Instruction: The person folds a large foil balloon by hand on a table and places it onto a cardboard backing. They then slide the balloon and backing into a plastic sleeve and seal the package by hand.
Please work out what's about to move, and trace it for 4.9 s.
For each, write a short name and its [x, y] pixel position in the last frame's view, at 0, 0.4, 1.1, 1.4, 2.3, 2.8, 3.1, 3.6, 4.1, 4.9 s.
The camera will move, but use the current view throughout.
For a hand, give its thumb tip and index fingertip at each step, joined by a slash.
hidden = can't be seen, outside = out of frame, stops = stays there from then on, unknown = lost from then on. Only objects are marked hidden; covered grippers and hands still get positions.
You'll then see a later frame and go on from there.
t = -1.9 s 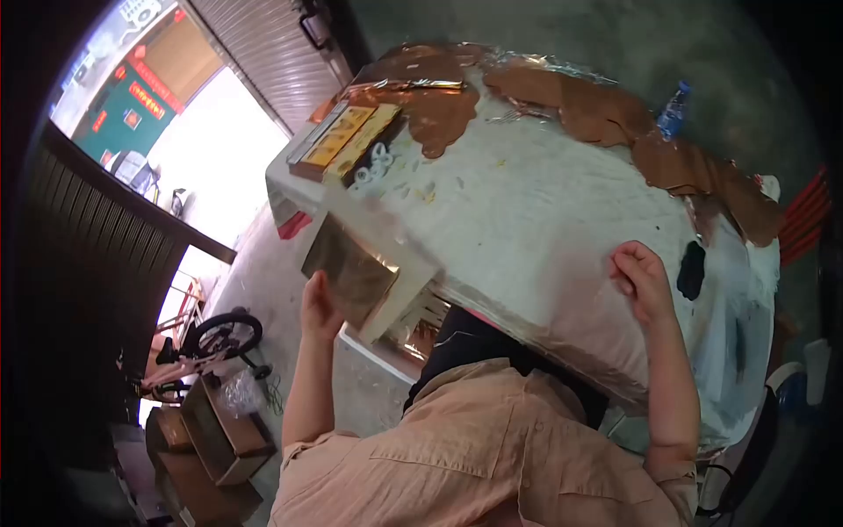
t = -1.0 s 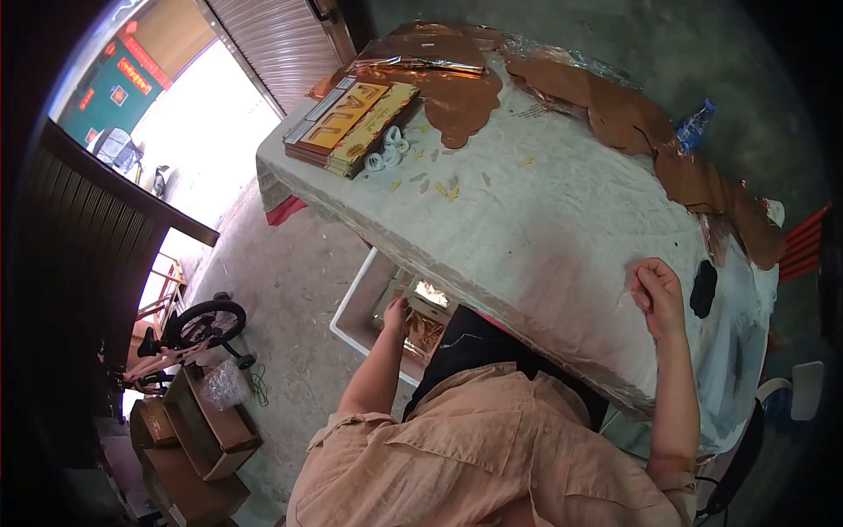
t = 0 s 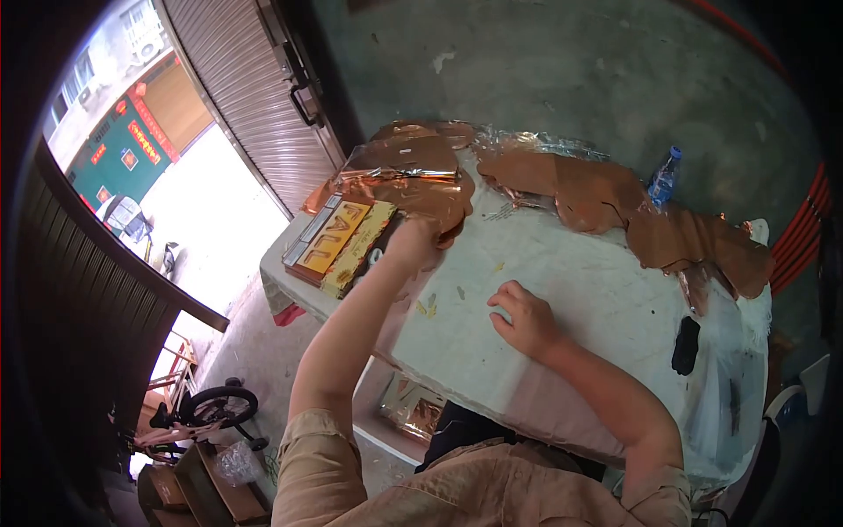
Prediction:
copper foil letter A balloon: [428, 191] [432, 206] [398, 97] [470, 135] [561, 366] [558, 357] [549, 353] [570, 354] [569, 350] [566, 344]
clear plastic sleeve: hidden hidden hidden hidden hidden [552, 222] [544, 203] [666, 281] [752, 399] [722, 367]
left hand: [440, 242]/[434, 241] [429, 218]/[416, 212] [327, 7]/[321, 18] [489, 216]/[503, 204] [519, 349]/[528, 318] [526, 315]/[530, 290] stops
right hand: [495, 317]/[494, 306] [477, 274]/[475, 255] [438, 257]/[440, 233] [464, 237]/[467, 220] [628, 331]/[633, 308] [579, 228]/[592, 216] [568, 213]/[578, 209] [706, 275]/[701, 269] [775, 427]/[769, 429] [749, 376]/[748, 377]

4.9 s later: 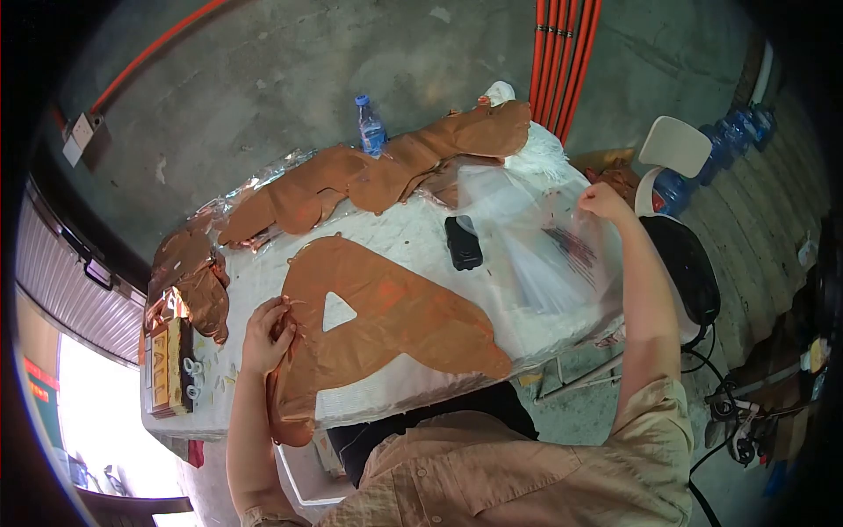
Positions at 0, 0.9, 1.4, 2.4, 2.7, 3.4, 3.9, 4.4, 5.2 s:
copper foil letter A balloon: [366, 323] [338, 343] [309, 349] [311, 350] [305, 351] [336, 337] [305, 378] [295, 387] [271, 386]
copper foil letter F balloon: [296, 194] [296, 194] [287, 199] [283, 202] [280, 212] [225, 194] [318, 334] [349, 336] [337, 338]
left hand: [290, 328]/[286, 308] [289, 330]/[282, 307] [291, 331]/[284, 309] [290, 330]/[281, 306] [290, 329]/[281, 305] [290, 328]/[283, 305] [291, 328]/[284, 306] [292, 333]/[282, 305] [320, 449]/[327, 446]
right hand: [577, 207]/[577, 208] [296, 240]/[291, 227] [278, 227]/[280, 221] [256, 243]/[249, 229] [249, 255]/[251, 251] [221, 229]/[222, 224] [375, 414]/[342, 404] [317, 330]/[311, 287] [319, 331]/[311, 286]

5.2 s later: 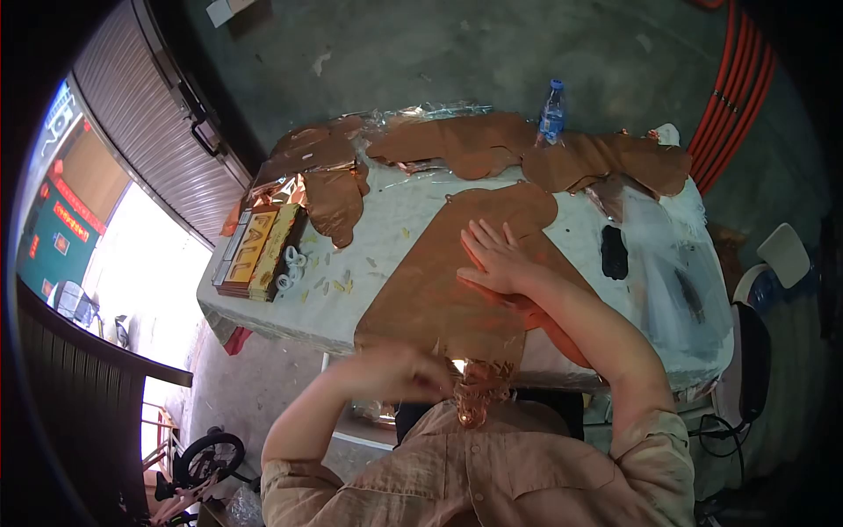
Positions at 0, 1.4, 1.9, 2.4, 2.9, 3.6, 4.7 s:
copper foil letter A balloon: [408, 310] [411, 323] [423, 320] [431, 317] stops
copper foil letter F balloon: [485, 290] [483, 292] [488, 296] [497, 273] stops
left hand: [434, 392]/[440, 391] [443, 252]/[442, 246] [458, 247]/[457, 231] stops

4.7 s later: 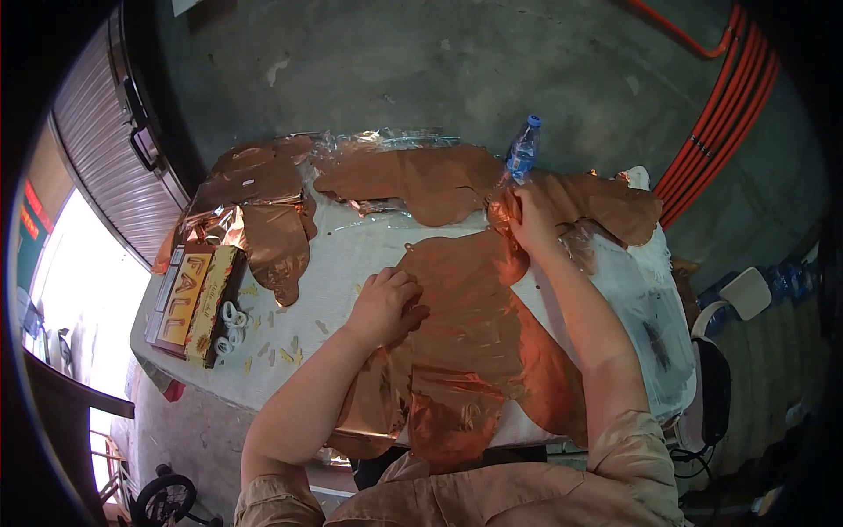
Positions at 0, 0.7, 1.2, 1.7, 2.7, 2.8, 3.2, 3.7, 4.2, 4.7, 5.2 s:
copper foil letter A balloon: [391, 369] [391, 369] [391, 369] [391, 369] [391, 369] [391, 369] [391, 369] [391, 369] [391, 369] [370, 366] [374, 380]
copper foil letter L balloon: [580, 202] [626, 156] [581, 109] [443, 345] [448, 381] [447, 388] [451, 370] [451, 372] [449, 374] [454, 371] [458, 371]
left hand: [423, 312]/[418, 297] [424, 313]/[420, 293] [419, 309]/[416, 292] [420, 301]/[427, 278] [408, 306]/[418, 290] [408, 307]/[419, 291] [408, 309]/[414, 291] [411, 307]/[414, 292] [410, 304]/[416, 290] [396, 309]/[396, 297] [415, 324]/[415, 303]
right hand: [511, 214]/[518, 192] [666, 121]/[658, 118] [638, 133]/[620, 109] [519, 390]/[504, 380] [488, 477]/[480, 461] [484, 474]/[477, 451] [444, 308]/[450, 269] [431, 320]/[435, 276] [425, 321]/[429, 276] stops

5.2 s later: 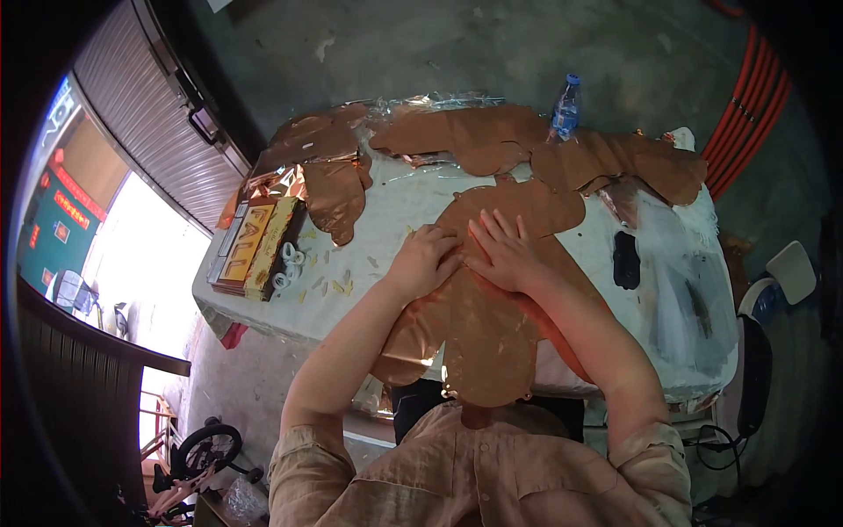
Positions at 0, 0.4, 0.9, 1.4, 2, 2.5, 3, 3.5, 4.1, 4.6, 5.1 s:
copper foil letter A balloon: [421, 323] [418, 324] [414, 329] [412, 327] [417, 329] [414, 330] [414, 322] [431, 315] [439, 309] [442, 300] [556, 299]
left hand: [458, 260]/[458, 241] [454, 264]/[457, 244] [444, 282]/[446, 255] [445, 293]/[447, 255] [448, 308]/[448, 256] [441, 307]/[447, 259] [442, 288]/[448, 256] [475, 222]/[477, 215] [481, 226]/[481, 217] [513, 236]/[514, 229] [517, 236]/[521, 223]

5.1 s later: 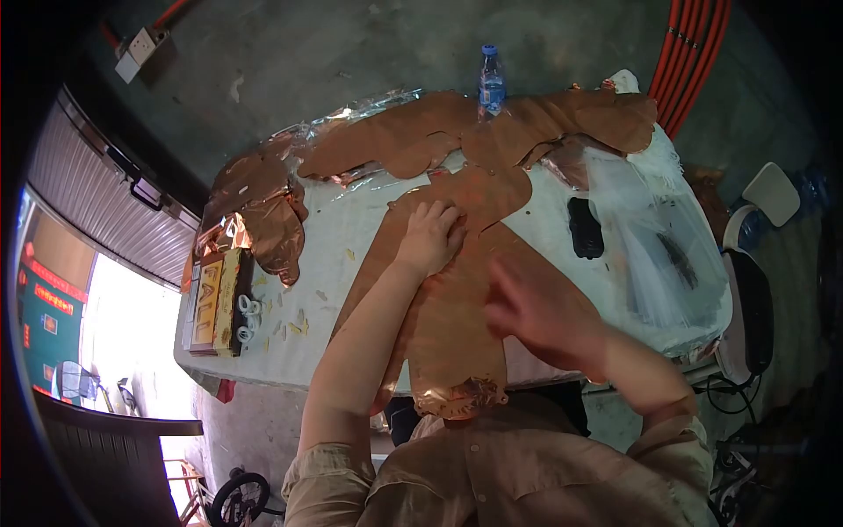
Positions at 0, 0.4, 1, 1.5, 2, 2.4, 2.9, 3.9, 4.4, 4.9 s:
copper foil letter A balloon: [520, 283] [519, 290] [449, 329] [456, 311] [453, 314] [449, 324] [448, 319] [446, 309] [429, 308] [411, 314]
copper foil letter L balloon: [457, 292] [460, 291] [452, 182] [444, 174] [423, 190] [427, 191] [426, 192] hidden hidden hidden
left hand: [459, 231]/[461, 217] [460, 230]/[464, 210] [450, 243]/[455, 220] [449, 233]/[450, 219] [444, 232]/[447, 222] [443, 230]/[443, 231] [447, 229]/[444, 227] [463, 198]/[459, 182] [389, 253]/[379, 238] [337, 367]/[312, 365]
right hand: [487, 318]/[492, 276] [550, 284]/[564, 279] [418, 314]/[422, 299] [444, 214]/[453, 194] [479, 228]/[485, 190] [459, 298]/[468, 249] [455, 297]/[464, 250] [456, 299]/[464, 249] [454, 302]/[462, 250] [448, 308]/[461, 248]

